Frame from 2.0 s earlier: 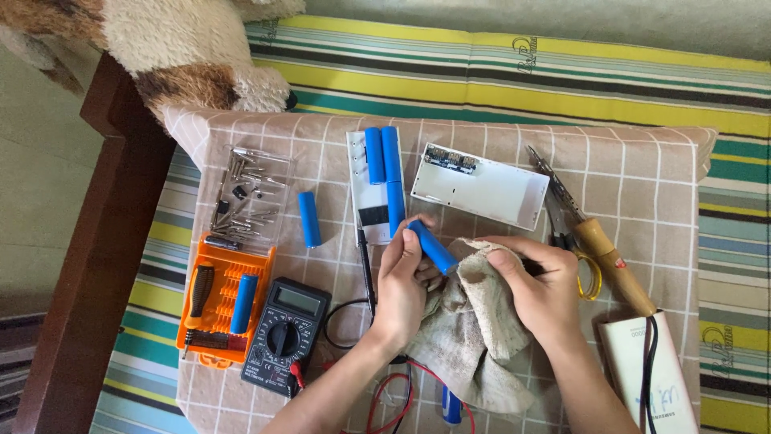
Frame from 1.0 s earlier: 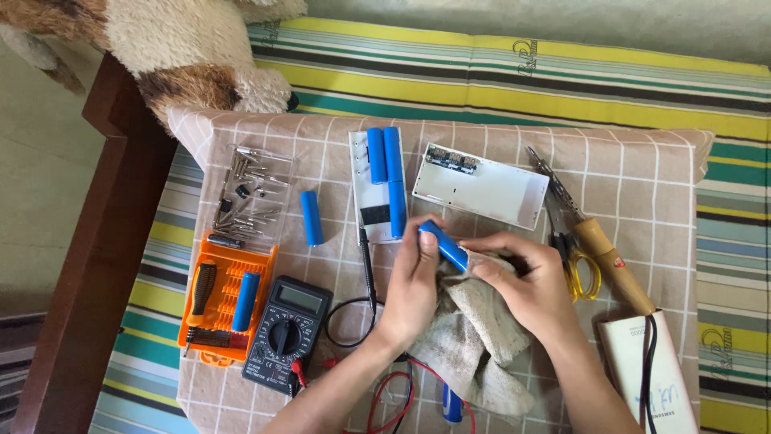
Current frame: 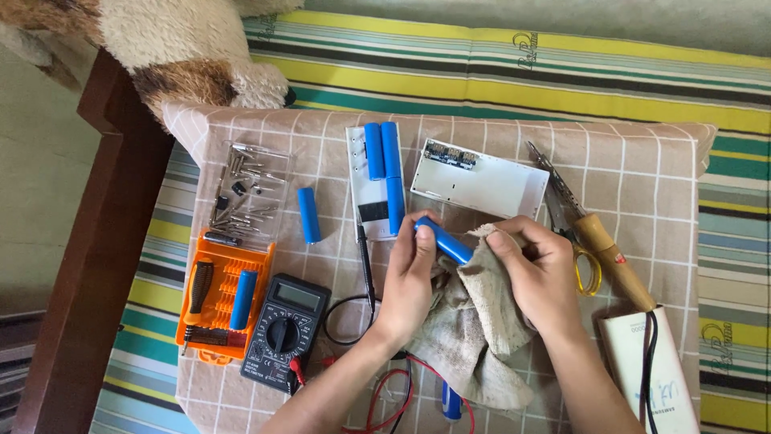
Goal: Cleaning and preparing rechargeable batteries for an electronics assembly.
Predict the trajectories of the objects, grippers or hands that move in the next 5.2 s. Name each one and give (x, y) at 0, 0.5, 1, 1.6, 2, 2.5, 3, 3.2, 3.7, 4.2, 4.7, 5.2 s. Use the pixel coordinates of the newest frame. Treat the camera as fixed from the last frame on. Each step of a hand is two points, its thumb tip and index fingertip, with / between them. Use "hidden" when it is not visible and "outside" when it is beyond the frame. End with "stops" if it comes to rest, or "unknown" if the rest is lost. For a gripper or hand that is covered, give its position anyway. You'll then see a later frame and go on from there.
blue cylindrical battery: (443, 240) (443, 242) (460, 245) (461, 251) (469, 255) (456, 240) (452, 237) (452, 236) (439, 236) (445, 246) (461, 276) (455, 256)
stained beige cleaning cloth: (473, 321) (474, 327) (475, 330) (475, 333) (477, 332) (472, 334) (470, 336) (471, 335) (480, 323) (478, 311) (487, 311) (481, 322)
left hand: (422, 227)/(444, 228) (446, 239)/(441, 245) (472, 246)/(483, 239) (472, 255)/(488, 253) (482, 268)/(481, 269) (456, 248)/(478, 257) (447, 233)/(475, 254) (446, 232)/(475, 257) (433, 229)/(463, 246) (426, 235)/(456, 251) (471, 270)/(477, 284) (472, 266)/(464, 236)
right hand: (487, 235)/(483, 240) (466, 253)/(455, 236) (463, 256)/(452, 231) (480, 259)/(455, 241) (511, 248)/(470, 259) (467, 295)/(452, 235) (449, 281)/(458, 274) (448, 276)/(460, 276) (521, 233)/(513, 268) (527, 234)/(511, 226) (529, 223)/(501, 235) (478, 256)/(473, 233)

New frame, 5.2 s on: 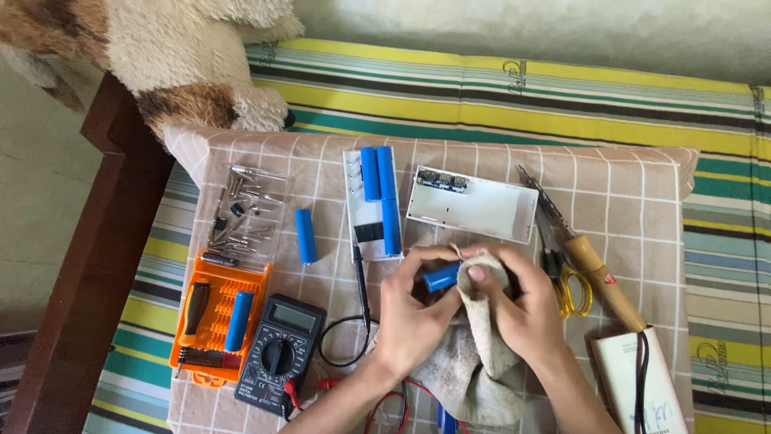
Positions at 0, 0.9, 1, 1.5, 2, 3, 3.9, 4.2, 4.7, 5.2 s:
blue cylindrical battery: (448, 277) (444, 276) (442, 274) (451, 284) (451, 280) (428, 253) (424, 262) (425, 264) (430, 257) (450, 252)
stained beige cleaning cloth: (475, 342) (468, 354) (467, 355) (470, 361) (467, 359) (465, 335) (461, 347) (462, 349) (464, 333) (463, 352)
left hand: (465, 286)/(457, 257) (448, 269)/(448, 299) (445, 266)/(454, 288) (464, 292)/(449, 302) (457, 283)/(466, 270) (393, 242)/(422, 237) (409, 249)/(438, 250) (404, 246)/(434, 252) (394, 245)/(422, 244) (461, 267)/(449, 248)
right hand: (471, 276)/(466, 254) (452, 291)/(448, 272) (454, 294)/(446, 264) (454, 301)/(455, 280) (450, 299)/(452, 262) (459, 275)/(473, 248) (446, 295)/(448, 276) (452, 288)/(451, 281) (476, 261)/(476, 254) (466, 268)/(456, 233)

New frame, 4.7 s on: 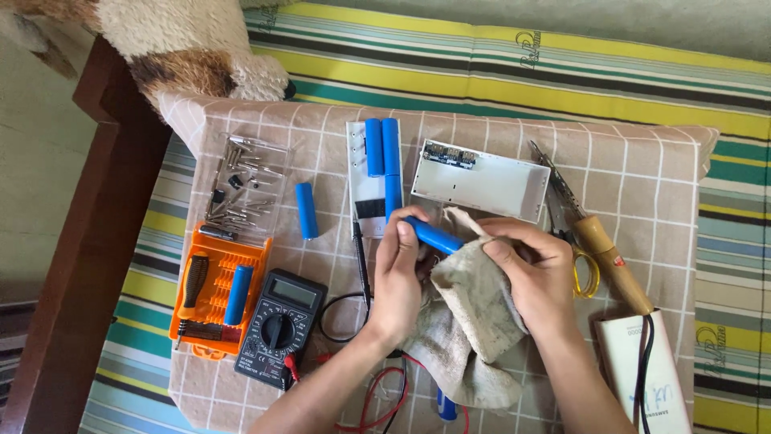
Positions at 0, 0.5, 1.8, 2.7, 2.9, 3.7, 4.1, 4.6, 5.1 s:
blue cylindrical battery: (434, 236) (455, 231) (456, 245) (428, 238) (428, 236) (444, 274) (466, 240) (447, 229) (478, 250)
stained beige cleaning cloth: (466, 313) (465, 333) (466, 334) (464, 324) (472, 315) (471, 318) (475, 307) (470, 322) (466, 336)
left hand: (396, 222)/(426, 222) (467, 247)/(454, 227) (477, 257)/(471, 268) (426, 241)/(434, 228) (428, 236)/(443, 228) (434, 249)/(443, 273) (467, 259)/(472, 229) (458, 236)/(451, 213) (479, 265)/(485, 229)
right hand: (482, 241)/(481, 234) (472, 248)/(462, 212) (486, 257)/(469, 234) (479, 247)/(473, 241) (516, 231)/(497, 230) (533, 265)/(500, 241) (521, 244)/(493, 223) (462, 253)/(465, 221) (473, 268)/(467, 229)

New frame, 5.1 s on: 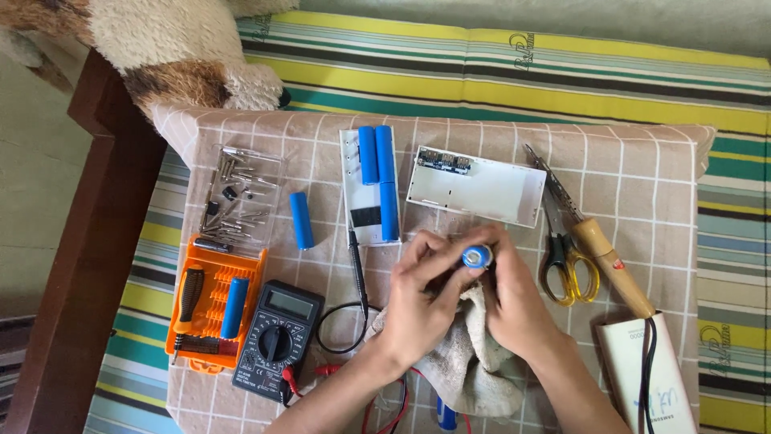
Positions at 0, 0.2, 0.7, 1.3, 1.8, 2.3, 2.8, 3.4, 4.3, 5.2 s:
blue cylindrical battery: (476, 257) (484, 272) (446, 252) (447, 249) (458, 252) (447, 247) (453, 249) (446, 251) (446, 241) (457, 249)
left hand: (477, 272)/(482, 236) (489, 288)/(491, 255) (457, 257)/(443, 251) (449, 250)/(468, 250) (472, 261)/(478, 241) (443, 240)/(458, 231) (445, 241)/(458, 237) (425, 235)/(454, 238) (422, 235)/(424, 220) (470, 260)/(471, 235)
right hand: (472, 274)/(465, 235) (467, 284)/(465, 253) (457, 271)/(460, 248) (457, 274)/(456, 254) (459, 274)/(459, 240) (467, 269)/(454, 236) (477, 258)/(465, 235) (469, 274)/(458, 247) (480, 251)/(468, 227) (459, 261)/(460, 229)

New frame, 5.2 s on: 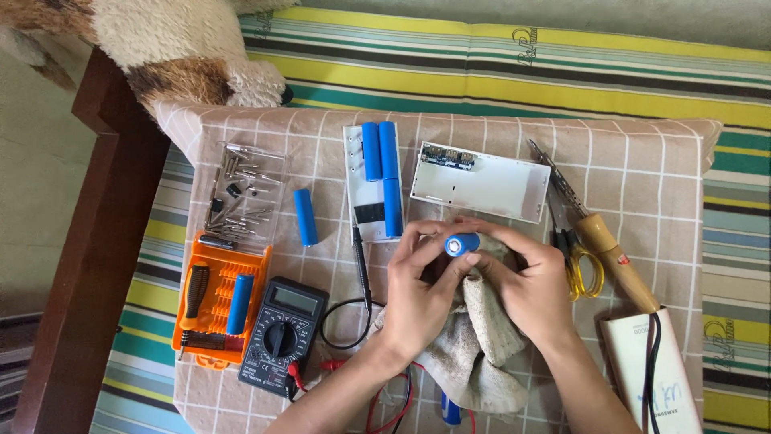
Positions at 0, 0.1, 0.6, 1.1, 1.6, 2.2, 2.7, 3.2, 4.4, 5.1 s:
blue cylindrical battery: (461, 245) (463, 250) (428, 242) (463, 252) (446, 239) (450, 235) (454, 247) (450, 245) (447, 242) (433, 239)
stained beige cleaning cloth: (472, 334) (473, 335) (476, 321) (478, 316) (478, 315) (471, 326) (473, 331) (471, 332) stops
left hand: (475, 255)/(475, 231) (476, 257)/(477, 233) (419, 238)/(449, 233) (469, 257)/(473, 244) (440, 239)/(430, 228) (450, 240)/(459, 214) (477, 254)/(468, 248) (458, 245)/(459, 255) (463, 248)/(454, 257) (412, 225)/(445, 238)
right hand: (463, 257)/(464, 224) (459, 258)/(479, 198) (494, 236)/(493, 242) (538, 226)/(529, 270) (512, 226)/(487, 248) (467, 258)/(466, 226) (467, 262)/(454, 248) (465, 260)/(469, 243) (474, 268)/(458, 245) (456, 275)/(458, 259)

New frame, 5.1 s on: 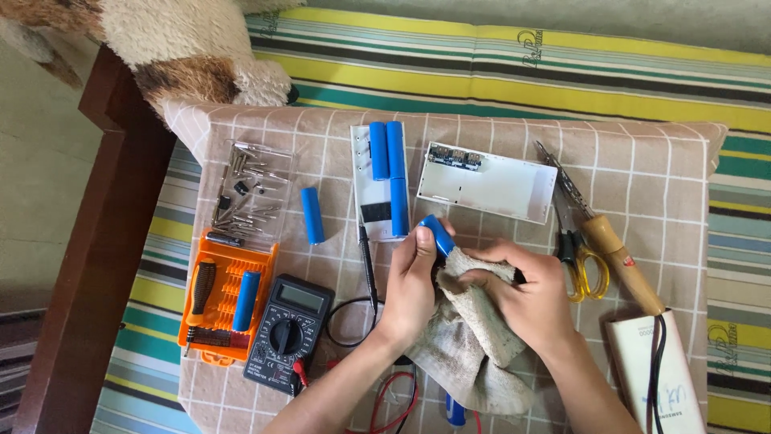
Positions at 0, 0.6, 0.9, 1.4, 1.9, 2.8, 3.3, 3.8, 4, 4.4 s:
left hand: (419, 225)/(452, 238) (412, 228)/(448, 238) (418, 225)/(449, 238) (417, 226)/(452, 237) (416, 224)/(453, 233) (403, 223)/(441, 234) (437, 220)/(463, 232) (418, 219)/(451, 233) (408, 220)/(446, 234) (421, 223)/(453, 235)
right hand: (463, 274)/(464, 259) (463, 280)/(467, 262) (460, 279)/(467, 264) (464, 274)/(467, 261) (465, 277)/(465, 252) (478, 258)/(482, 243) (464, 273)/(475, 252) (481, 271)/(472, 256) (479, 269)/(471, 253) (465, 272)/(467, 252)

